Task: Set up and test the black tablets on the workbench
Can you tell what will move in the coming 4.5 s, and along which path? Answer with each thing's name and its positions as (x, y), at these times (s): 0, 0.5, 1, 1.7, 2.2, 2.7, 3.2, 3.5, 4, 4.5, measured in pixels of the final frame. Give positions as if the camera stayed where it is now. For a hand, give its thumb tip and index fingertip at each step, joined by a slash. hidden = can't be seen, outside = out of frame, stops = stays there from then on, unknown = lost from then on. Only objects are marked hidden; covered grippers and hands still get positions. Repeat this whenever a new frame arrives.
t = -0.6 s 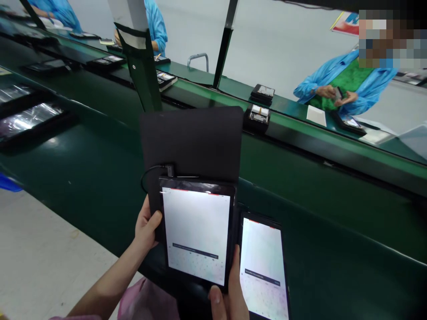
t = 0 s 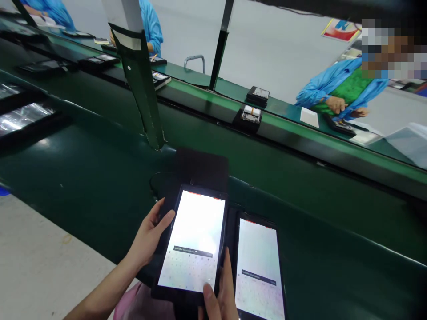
black tablet: (193, 242) (189, 256) (191, 229) stops
black foam pad: (197, 182) (215, 252) (215, 252) (215, 252) hidden hidden hidden hidden hidden hidden
black adapter cable with silver USB drive: (155, 180) (154, 197) stops
left hand: (175, 208)/(166, 198) (163, 218)/(159, 211) (164, 251)/(160, 216) (182, 279)/(171, 236) (181, 280)/(181, 254) (179, 277)/(181, 254) stops

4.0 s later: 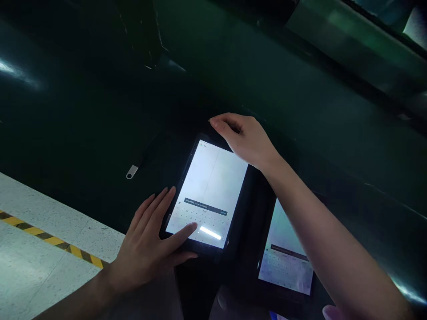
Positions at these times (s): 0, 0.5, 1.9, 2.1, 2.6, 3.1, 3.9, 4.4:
left hand: (190, 244)/(194, 224) (189, 245)/(194, 224) (186, 230)/(175, 186) (192, 220)/(179, 179) (193, 215)/(181, 176) (157, 201)/(167, 179) (184, 246)/(168, 194) (192, 234)/(174, 189)
right hand: (210, 120)/(205, 129) (209, 119)/(204, 128) (241, 231)/(234, 227) (243, 229)/(240, 221) (245, 227)/(240, 220) (250, 248)/(241, 245) (215, 120)/(212, 131) (206, 126)/(213, 130)

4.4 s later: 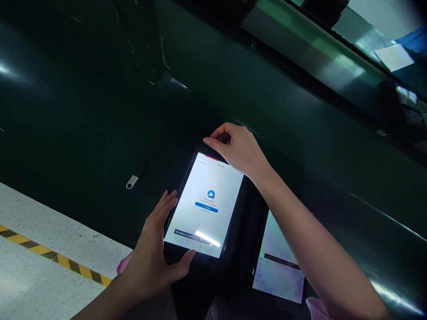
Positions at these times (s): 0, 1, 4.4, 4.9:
black tablet: (204, 205) (204, 205) (201, 201) (204, 185)
black adapter cable with silver USB drive: (150, 160) (150, 160) outside (413, 236)
left hand: (190, 244)/(174, 199) (191, 249)/(176, 201) (188, 230)/(174, 189) (169, 209)/(161, 171)
right hand: (204, 140)/(211, 144) (203, 139)/(211, 145) outside unknown

